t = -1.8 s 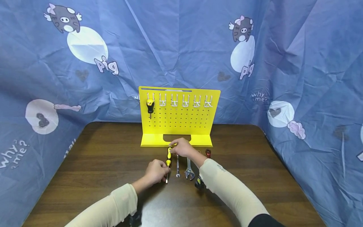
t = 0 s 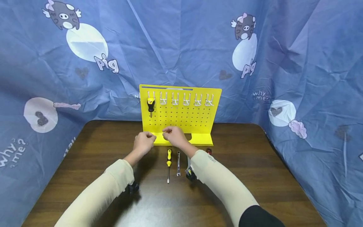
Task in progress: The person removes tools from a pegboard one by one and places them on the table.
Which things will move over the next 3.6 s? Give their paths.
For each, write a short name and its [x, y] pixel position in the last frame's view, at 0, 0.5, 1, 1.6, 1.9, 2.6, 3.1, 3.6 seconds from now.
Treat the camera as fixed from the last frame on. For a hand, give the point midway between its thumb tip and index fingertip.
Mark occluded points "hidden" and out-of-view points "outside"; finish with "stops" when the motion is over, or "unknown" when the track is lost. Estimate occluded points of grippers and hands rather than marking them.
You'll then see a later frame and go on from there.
stubby black and yellow screwdriver: [151, 106] [151, 106] [151, 106] [150, 107] [149, 108] [149, 109] [154, 129] [158, 152]
left hand: [155, 136] [152, 115] [153, 113] [152, 114] [151, 116] [150, 117] [155, 137] [158, 158]
right hand: [162, 132] [154, 108] [152, 102] [151, 103] [150, 103] [150, 105] [155, 124] [159, 146]

